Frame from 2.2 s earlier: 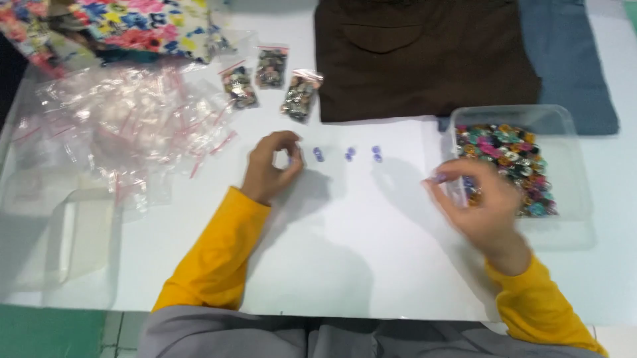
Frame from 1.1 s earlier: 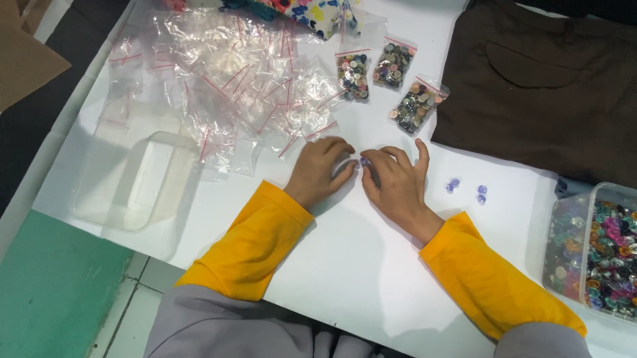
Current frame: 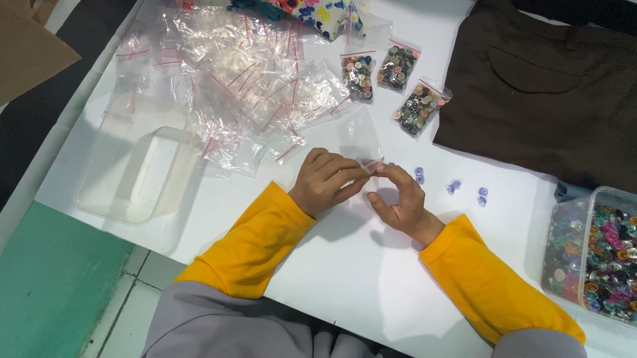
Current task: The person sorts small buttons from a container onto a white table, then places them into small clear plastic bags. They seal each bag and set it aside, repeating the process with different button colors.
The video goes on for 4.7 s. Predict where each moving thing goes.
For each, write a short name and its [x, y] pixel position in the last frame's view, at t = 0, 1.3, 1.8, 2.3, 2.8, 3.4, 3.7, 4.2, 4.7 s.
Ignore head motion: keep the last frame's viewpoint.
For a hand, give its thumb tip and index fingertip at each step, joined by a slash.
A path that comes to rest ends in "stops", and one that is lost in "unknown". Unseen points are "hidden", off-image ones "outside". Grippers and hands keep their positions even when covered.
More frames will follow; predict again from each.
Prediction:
small clear zip bag with red seal line: [360, 142] [366, 168] [366, 167] [366, 170] [362, 171] [324, 143] [322, 152] [351, 188] [348, 184]
pair of purple buttons: hidden hidden hidden hidden hidden [359, 163] [372, 162] [399, 158] [346, 201]
left hand: [367, 178]/[364, 172] [371, 184]/[368, 167] [367, 178]/[371, 154] [359, 173]/[367, 165] [369, 187]/[371, 156] [344, 150]/[323, 106] [316, 129]/[338, 114] [353, 163]/[385, 172] [349, 155]/[385, 167]
right hand: [370, 194]/[379, 167] [378, 174]/[376, 172] [377, 175]/[381, 172] [369, 179]/[379, 171] [370, 178]/[371, 177] [366, 170]/[356, 153] [365, 178]/[356, 171] [399, 164]/[397, 150] [403, 162]/[393, 155]

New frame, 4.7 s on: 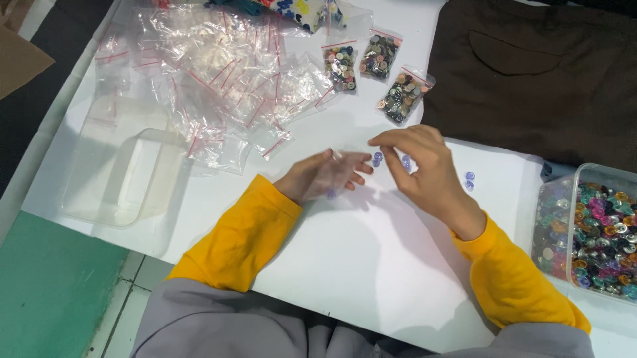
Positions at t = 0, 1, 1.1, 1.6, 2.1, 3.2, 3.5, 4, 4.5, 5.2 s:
small clear zip bag with red seal line: [333, 176] [375, 170] [370, 169] [373, 169] [354, 147] [359, 160] [365, 163] [372, 174] [372, 174] [361, 159]
pair of purple buttons: [331, 193] [372, 188] [370, 186] hidden hidden hidden hidden hidden hidden hidden
pair of purple buttons: [377, 159] [377, 159] [377, 159] [377, 159] [402, 161] hidden hidden hidden hidden hidden
pair of purple buttons: [406, 162] [406, 162] [406, 162] [406, 162] [406, 162] [406, 162] [421, 157] [392, 155] [391, 156] hidden
pair of purple buttons: [470, 181] [420, 140] [408, 145] hidden hidden hidden hidden hidden hidden hidden
left hand: [332, 147]/[369, 157] [364, 138]/[404, 150] [363, 139]/[401, 151] [367, 142]/[401, 149] [331, 116]/[369, 115] [341, 122]/[379, 131] [352, 129]/[386, 140] [367, 150]/[393, 154] [367, 150]/[392, 159] [344, 121]/[380, 127]
right hand: [384, 150]/[373, 144] [424, 146]/[420, 131] [413, 150]/[409, 136] [411, 149]/[396, 138] [405, 164]/[397, 153] [435, 172]/[425, 160] [415, 160]/[409, 149] [396, 160]/[380, 148] [393, 156]/[381, 149] [438, 178]/[437, 157]

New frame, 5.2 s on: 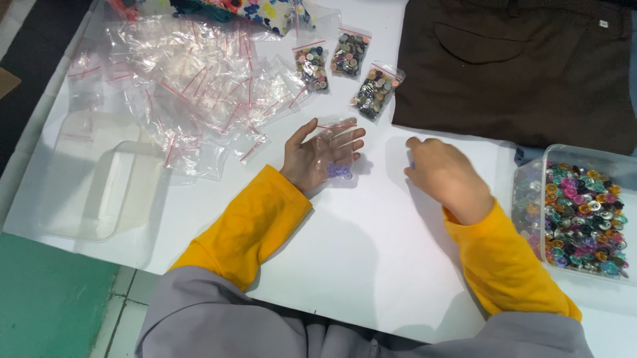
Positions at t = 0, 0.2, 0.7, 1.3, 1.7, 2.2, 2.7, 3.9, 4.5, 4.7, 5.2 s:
small clear zip bag with red seal line: [336, 154] [338, 155] [354, 171] [342, 157] [344, 160] [351, 172] [344, 157] [365, 132] [361, 132] [363, 135] [360, 137]
left hand: [316, 118]/[354, 121] [316, 119]/[355, 123] [346, 152]/[374, 150] [325, 123]/[358, 125] [327, 126]/[363, 132] [345, 150]/[372, 151] [325, 124]/[353, 135] [357, 153]/[366, 149] [349, 143]/[357, 141] [357, 156]/[358, 144] [361, 160]/[358, 147]
right hand: [414, 168]/[413, 148] [407, 165]/[404, 159] [375, 157]/[367, 150] [441, 166]/[455, 146] [422, 164]/[415, 166] [367, 155]/[360, 145] [368, 133]/[368, 112] [362, 135]/[363, 143] [362, 146]/[360, 136] stops

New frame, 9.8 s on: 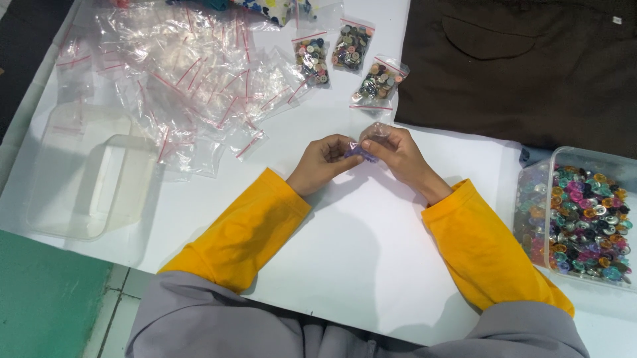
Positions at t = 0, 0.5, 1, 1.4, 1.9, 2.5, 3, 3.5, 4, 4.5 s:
small clear zip bag with red seal line: [367, 133] [372, 132] [371, 130] [373, 130] [377, 131] [382, 134] [385, 136] [385, 135] [375, 125] [370, 133]
left hand: [361, 159]/[359, 150] [361, 153]/[360, 144] [355, 149]/[354, 136] [355, 151]/[352, 142] [361, 160]/[359, 149] [359, 157]/[357, 149] [360, 153]/[359, 147] [361, 153]/[360, 145] [351, 143]/[352, 132] [350, 145]/[354, 143]
right hand: [360, 142]/[356, 143] [365, 137]/[361, 138] [375, 131]/[368, 130] [367, 138]/[363, 131] [363, 138]/[361, 135] [363, 140]/[359, 140] [365, 139]/[364, 133] [364, 140]/[365, 135] stops

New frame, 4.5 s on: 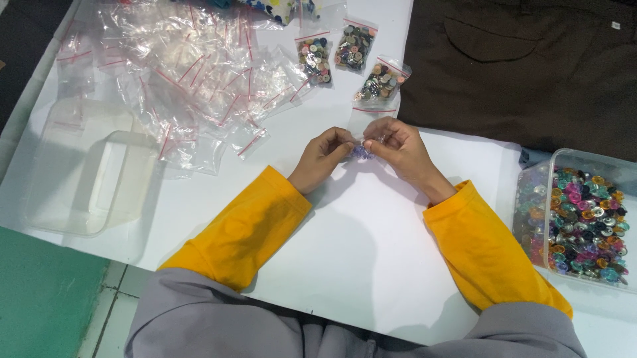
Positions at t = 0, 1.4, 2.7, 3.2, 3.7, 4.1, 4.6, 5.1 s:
small clear zip bag with red seal line: [371, 133] [364, 147] [359, 157] [359, 163] [351, 164] [242, 184] [35, 189] [119, 167]
left hand: [352, 145]/[355, 143] [358, 152]/[358, 139] [351, 138]/[348, 143] [354, 145]/[350, 148] [353, 154]/[343, 144] [240, 176]/[231, 180] [20, 183]/outside [124, 168]/[118, 164]
right hand: [364, 145]/[366, 136] [382, 125]/[378, 130] [363, 139]/[367, 144] [363, 143]/[363, 143] [353, 146]/[350, 144] [250, 168]/[245, 161] [36, 152]/[21, 157] [127, 129]/[115, 137]

